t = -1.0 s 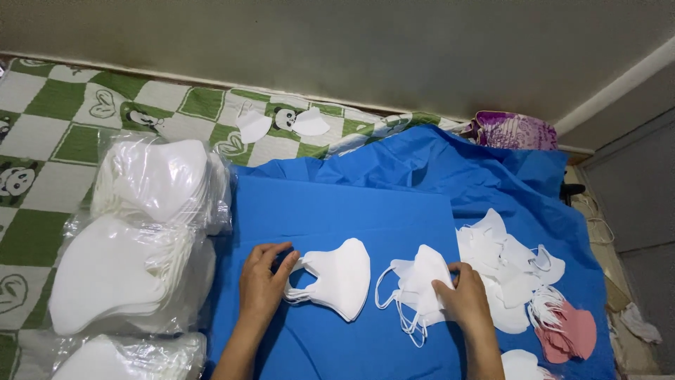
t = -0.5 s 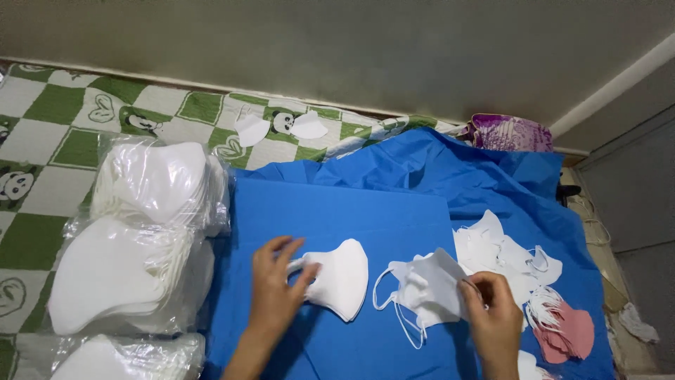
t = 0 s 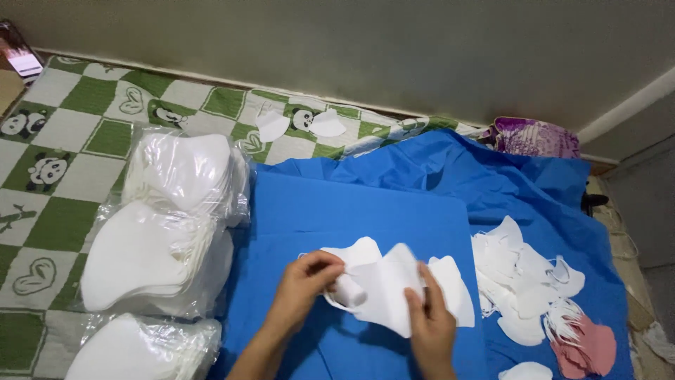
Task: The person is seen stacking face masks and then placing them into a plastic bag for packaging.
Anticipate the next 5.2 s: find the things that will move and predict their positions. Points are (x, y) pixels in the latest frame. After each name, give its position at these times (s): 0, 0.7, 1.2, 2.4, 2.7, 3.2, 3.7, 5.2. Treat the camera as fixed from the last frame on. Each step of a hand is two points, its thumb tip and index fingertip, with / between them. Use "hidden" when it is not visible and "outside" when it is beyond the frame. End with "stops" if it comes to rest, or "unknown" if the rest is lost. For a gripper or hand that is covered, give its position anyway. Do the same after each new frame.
white face mask: (383, 290) (346, 273) (350, 261) (350, 261) (350, 261) hidden hidden hidden
white face mask: (451, 288) (451, 288) (451, 288) (430, 300) (380, 290) (349, 270) (358, 264) (358, 264)
white face mask: hidden hidden hidden (436, 273) (436, 273) (436, 273) (436, 273) (431, 297)
left hand: (341, 272)/(345, 269) (313, 262)/(313, 257) (316, 262)/(308, 251) (407, 320)/(395, 269) (335, 276)/(338, 269) (315, 263)/(316, 250) (315, 263)/(311, 248) (380, 299)/(382, 275)
right hand: (411, 295)/(427, 266) (368, 277)/(383, 253) (419, 280)/(425, 262) (457, 315)/(468, 284) (405, 299)/(410, 274) (372, 277)/(379, 253) (405, 279)/(408, 261) (452, 296)/(458, 291)

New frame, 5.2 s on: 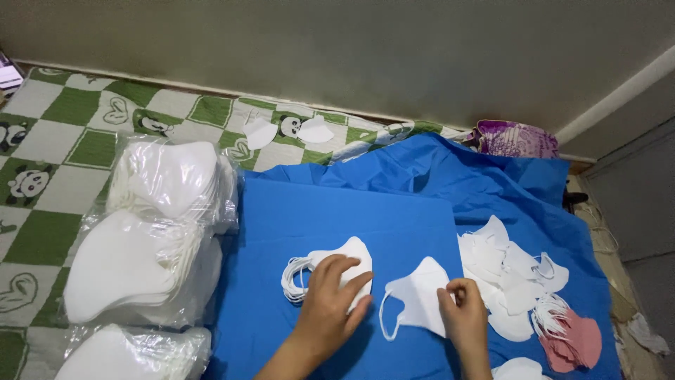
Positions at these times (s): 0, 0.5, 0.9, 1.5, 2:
white face mask: (420, 297) (404, 299) (342, 279) stops
left hand: (371, 301)/(371, 276) (349, 281)/(354, 282) (305, 265)/(301, 259) (301, 271)/(302, 259) (309, 277)/(300, 253)
right hand: (442, 296)/(448, 291) (429, 304)/(438, 280) (370, 278)/(380, 249) (364, 275)/(373, 253) (441, 288)/(447, 267)

